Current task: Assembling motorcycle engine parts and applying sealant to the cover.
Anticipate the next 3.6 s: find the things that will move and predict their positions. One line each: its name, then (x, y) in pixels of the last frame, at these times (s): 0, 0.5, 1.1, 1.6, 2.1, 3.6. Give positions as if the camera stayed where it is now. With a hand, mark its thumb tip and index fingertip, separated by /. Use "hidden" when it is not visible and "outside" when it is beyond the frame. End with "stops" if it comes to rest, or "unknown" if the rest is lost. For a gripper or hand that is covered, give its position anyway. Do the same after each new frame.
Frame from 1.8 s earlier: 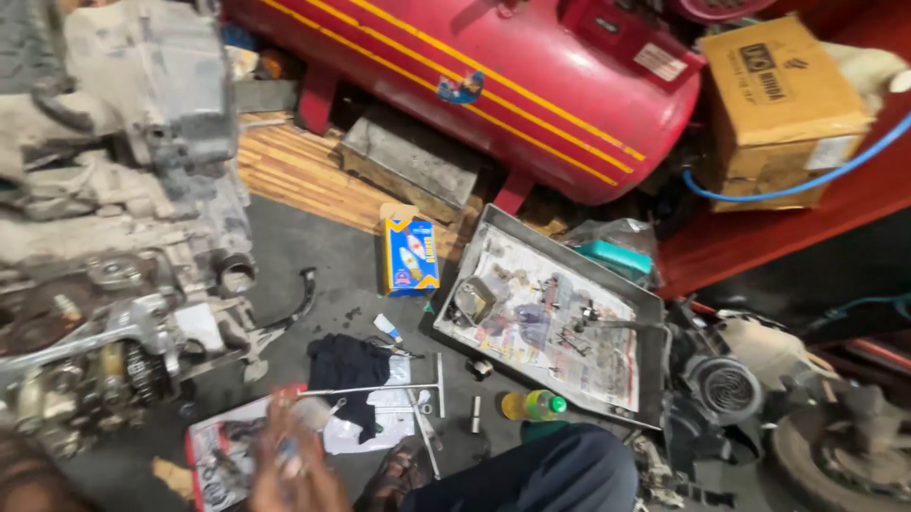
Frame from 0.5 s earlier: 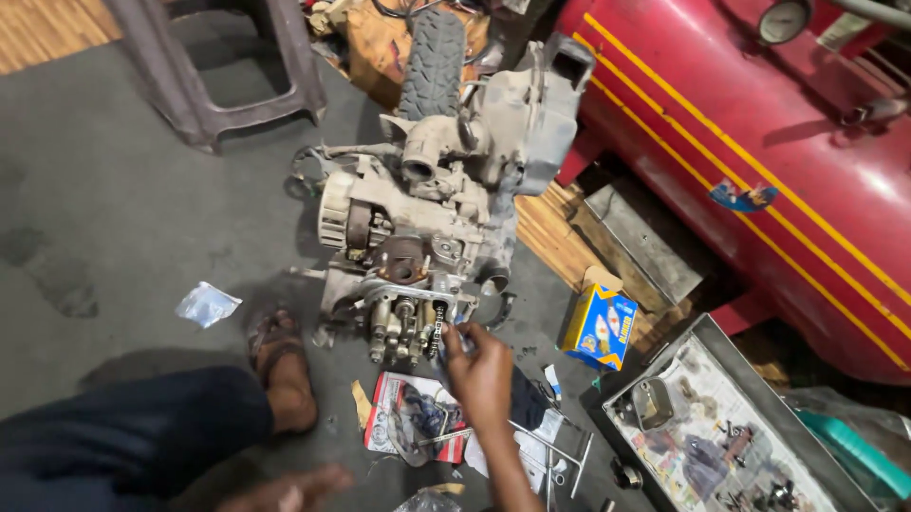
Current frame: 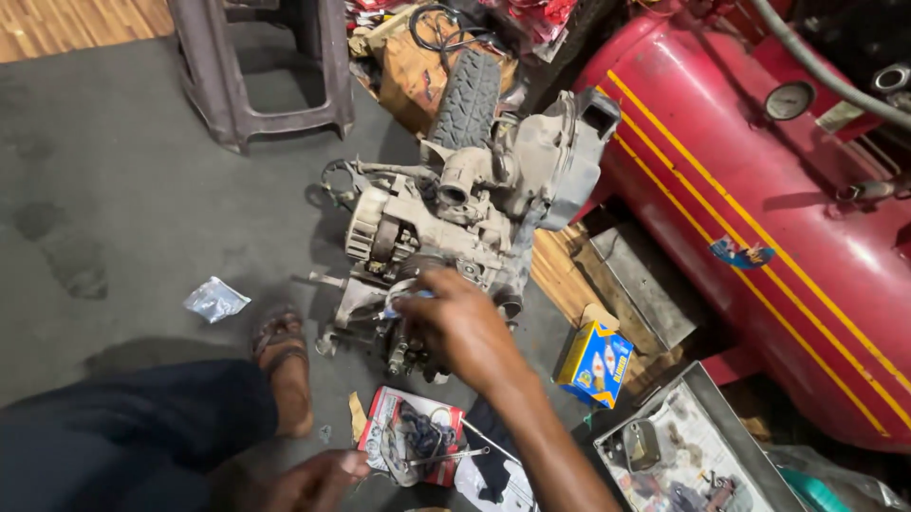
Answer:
blue-grey patterned rag: (413, 296) (474, 336) (478, 331) (450, 370) (363, 397) (348, 356)
left hand: (347, 461)/(356, 463) (362, 488)/(357, 479) (368, 484)/(364, 470) (364, 467)/(357, 452) (330, 443)/(319, 420) (344, 338)/(342, 335)
right hand: (428, 328)/(403, 303) (520, 361)/(489, 336) (491, 363)/(476, 337) (452, 343)/(452, 353) (399, 387)/(398, 378) (404, 453)/(404, 447)

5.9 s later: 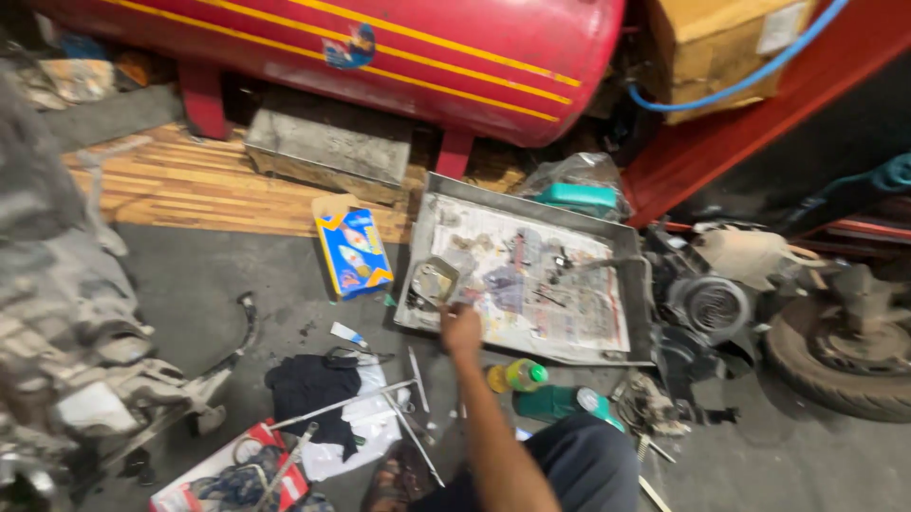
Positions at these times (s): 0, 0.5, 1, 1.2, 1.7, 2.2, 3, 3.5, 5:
metal valve cover: (433, 282) (433, 282) (433, 282) (437, 288) (424, 334) (321, 431) (323, 466) stops
black rubber gasket: hidden hidden hidden (544, 344) (601, 304) (466, 330) (297, 507) outside outside
right hand: (439, 304)/(444, 308) (382, 333)/(384, 328) (569, 366)/(557, 373) (605, 353)/(586, 353) (623, 308)/(612, 304) (497, 332)/(492, 340) (353, 456)/(351, 431) (345, 477)/(327, 472) outside

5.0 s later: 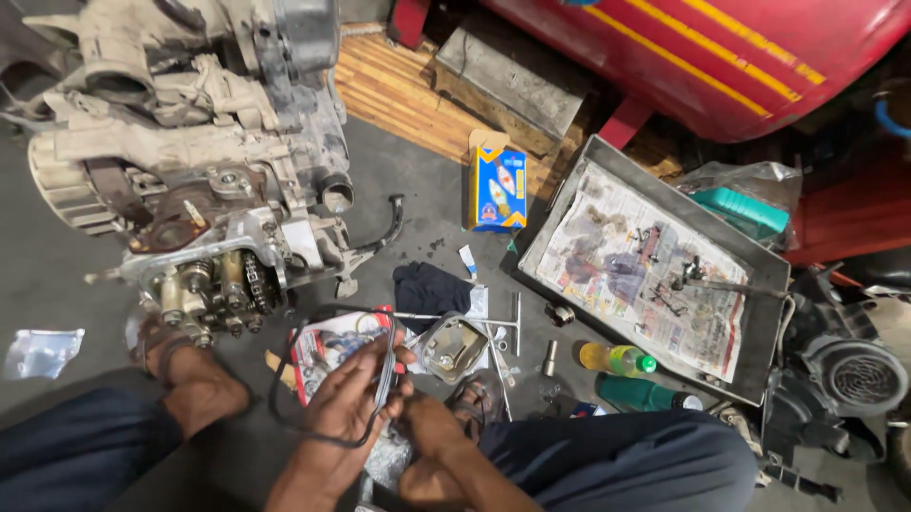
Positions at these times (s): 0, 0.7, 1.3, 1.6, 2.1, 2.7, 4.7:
blue-grey patterned rag: hidden hidden (356, 423) (341, 411) (346, 406) (269, 441) (383, 462)
black rubber gasket: (333, 375) (279, 431) (261, 408) (244, 410) (224, 425) (247, 402) (349, 358)
left hand: (366, 362)/(394, 339) (308, 381)/(337, 389) (255, 359)/(288, 322) (251, 361)/(281, 326) (242, 357)/(274, 328) (260, 371)/(293, 362) (320, 364)/(354, 360)
right hand: (403, 425)/(398, 414) (415, 394)/(417, 367) (293, 460)/(300, 448) (348, 384)/(349, 374) (329, 378)/(339, 370) (271, 416)/(275, 409) (387, 505)/(381, 483)

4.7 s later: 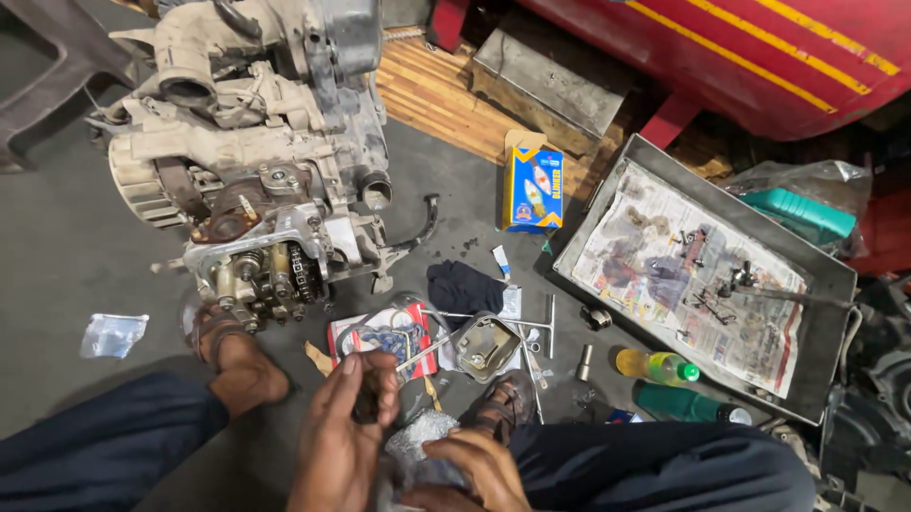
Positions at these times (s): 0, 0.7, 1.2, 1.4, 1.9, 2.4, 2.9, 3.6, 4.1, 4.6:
blue-grey patterned rag: (413, 466) (376, 486) (345, 504) outside outside outside outside (397, 440) (474, 481) (389, 443)
black rubber gasket: (382, 363) (407, 413) (364, 398) (392, 408) (380, 410) (410, 417) (382, 410) (392, 375) (381, 381) (381, 374)
left hand: (354, 367)/(386, 365) (332, 447)/(391, 447) (292, 453)/(369, 422) (293, 442)/(368, 413) (305, 448)/(376, 414) (350, 426)/(406, 420) (316, 443)/(373, 414) (328, 383)/(396, 367) (345, 382)/(375, 368) (349, 383)/(372, 371)
right hand: (416, 510)/(411, 488) (359, 502)/(369, 481) (340, 487)/(348, 469) (339, 507)/(344, 480) (350, 506)/(343, 480) (398, 508)/(363, 481) (377, 467)/(384, 450) (403, 439)/(404, 406) (461, 467)/(458, 465) (384, 451)/(390, 441)

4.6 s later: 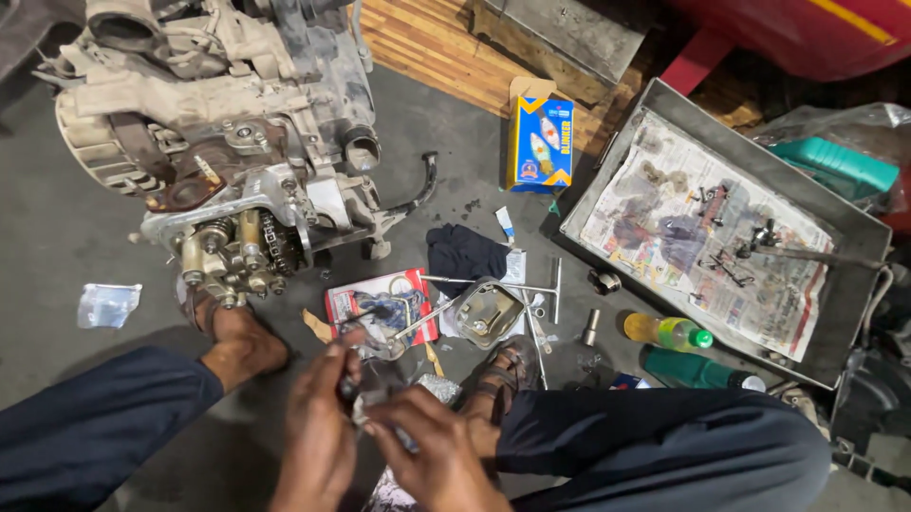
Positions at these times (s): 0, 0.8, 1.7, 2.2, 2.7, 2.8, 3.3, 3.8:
blue-grey patterned rag: (382, 412) (404, 401) stops
black rubber gasket: (373, 341) (392, 311) stops
blue and white sealant tube: (505, 223) (511, 226) (413, 331) (379, 390) (406, 427) (405, 425) (394, 421) (391, 410)
left hand: (338, 352)/(363, 338) (415, 379)/(410, 369) (388, 386)/(368, 337) (387, 404)/(386, 393) (408, 437)/(407, 426) (412, 434)/(410, 429) (416, 423)/(413, 428) (405, 408)/(408, 399)
right hand: (373, 424)/(380, 413) (511, 236)/(522, 228) (443, 324)/(431, 311) (413, 369)/(413, 365) (438, 403)/(454, 422) (433, 405)/(450, 421) (414, 414)/(429, 413) (414, 395)/(421, 392)

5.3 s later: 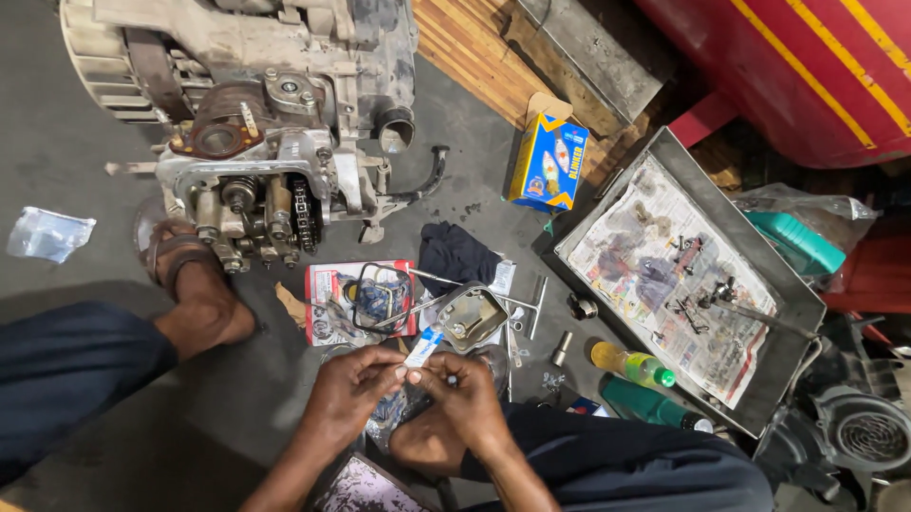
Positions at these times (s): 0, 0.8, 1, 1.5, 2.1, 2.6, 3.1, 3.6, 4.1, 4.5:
blue and white sealant tube: (421, 351) (409, 354) (408, 356) (417, 372) (427, 377) (423, 381) (426, 377) (422, 377) (419, 362) (412, 369)
left hand: (401, 371)/(406, 363) (395, 374)/(394, 368) (401, 378)/(398, 373) (409, 391)/(414, 381) (417, 394)/(421, 392) (417, 393)/(411, 393) (419, 391)/(418, 389) (411, 395)/(412, 384) (414, 375)/(414, 368) (413, 379)/(422, 373)
right hand: (411, 378)/(412, 373) (412, 378)/(418, 377) (417, 378)/(421, 379) (421, 389)/(411, 379) (428, 395)/(418, 387) (428, 394)/(419, 388) (430, 388)/(424, 381) (429, 389)/(429, 363) (424, 378)/(426, 369) (431, 378)/(430, 346)

